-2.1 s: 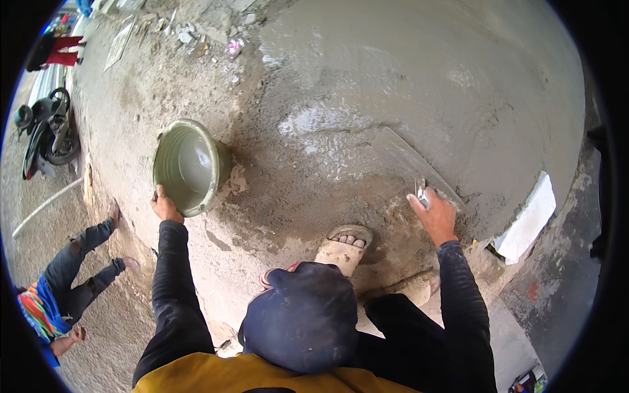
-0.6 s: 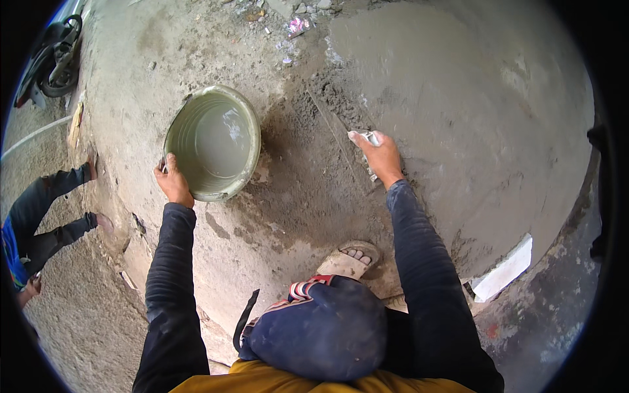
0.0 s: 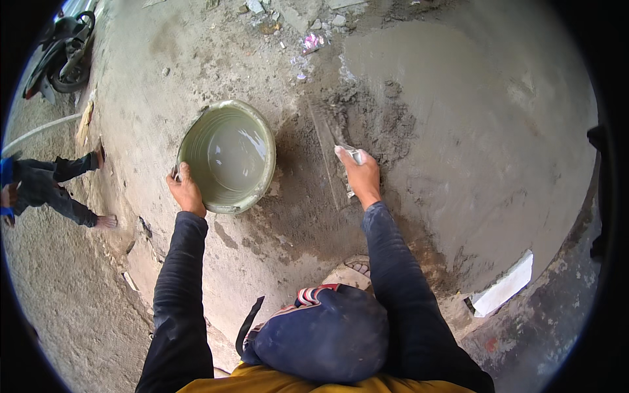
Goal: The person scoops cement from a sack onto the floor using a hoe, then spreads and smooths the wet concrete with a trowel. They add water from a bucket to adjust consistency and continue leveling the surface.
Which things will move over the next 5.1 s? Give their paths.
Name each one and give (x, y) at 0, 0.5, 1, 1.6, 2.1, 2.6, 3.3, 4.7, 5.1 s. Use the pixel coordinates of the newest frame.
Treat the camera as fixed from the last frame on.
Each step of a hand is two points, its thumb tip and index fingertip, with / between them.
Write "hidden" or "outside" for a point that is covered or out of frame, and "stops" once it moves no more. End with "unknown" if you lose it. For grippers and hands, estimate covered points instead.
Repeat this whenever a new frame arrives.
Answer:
rectangular concrete trowel: (334, 155) (349, 159) (341, 127) (409, 146) (397, 124) (414, 98) (387, 148) (459, 240) (473, 292)
left hand: (183, 162)/(179, 166) (184, 162)/(180, 166) (185, 163)/(181, 166) (183, 160)/(178, 162) (184, 160)/(179, 161) (184, 161)/(176, 164) (178, 159)/(173, 161) (169, 137)/(165, 147) (168, 136)/(162, 145)
right hand: (343, 147)/(350, 158) (360, 157)/(368, 165) (343, 125)/(354, 136) (398, 166)/(415, 167) (390, 141)/(407, 137) (404, 106)/(425, 104) (371, 166)/(379, 167) (448, 254)/(452, 257) (472, 295)/(461, 295)

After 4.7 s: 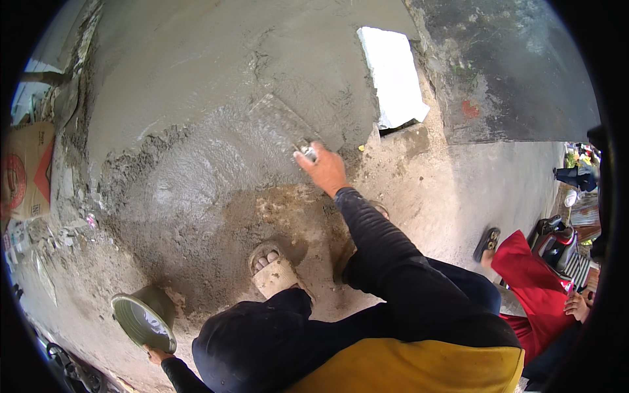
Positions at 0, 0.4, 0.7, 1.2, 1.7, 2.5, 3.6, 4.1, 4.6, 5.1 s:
rectangular concrete trowel: (290, 136) (374, 124) (325, 142) (341, 166) (367, 143) (335, 115) (360, 115) (351, 114) (338, 82) (293, 72)
right hand: (295, 156)/(313, 145) (375, 128)/(374, 140) (342, 143)/(337, 158) (351, 168)/(333, 181) (375, 141)/(383, 152) (331, 115)/(345, 120) (370, 117)/(376, 128) (366, 108)/(377, 119) (339, 84)/(356, 89) (299, 64)/(305, 81)

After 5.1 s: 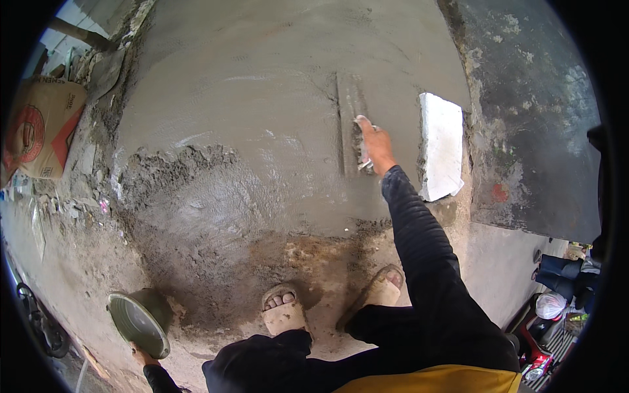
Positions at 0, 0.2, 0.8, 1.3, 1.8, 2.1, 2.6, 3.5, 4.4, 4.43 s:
rectangular concrete trowel: (353, 123) (269, 137) (396, 104) (337, 147) (398, 92) (399, 103) (388, 85) (399, 109) (420, 159) (418, 156)
left hand: (128, 339)/(136, 341) (129, 339)/(135, 343) (133, 339)/(138, 341) (94, 259)/(69, 244) (117, 247)/(65, 188) (104, 274)/(43, 220) (214, 207)/(149, 141) (197, 210)/(146, 145) (315, 198)/(314, 124) (313, 203)/(313, 131)
right hand: (362, 118)/(361, 134) (276, 148)/(297, 149) (399, 98)/(412, 110) (342, 166)/(357, 156) (399, 93)/(411, 98) (402, 102)/(409, 116) (390, 76)/(388, 91) (400, 102)/(390, 114) (435, 159)/(432, 174) (430, 154)/(428, 170)

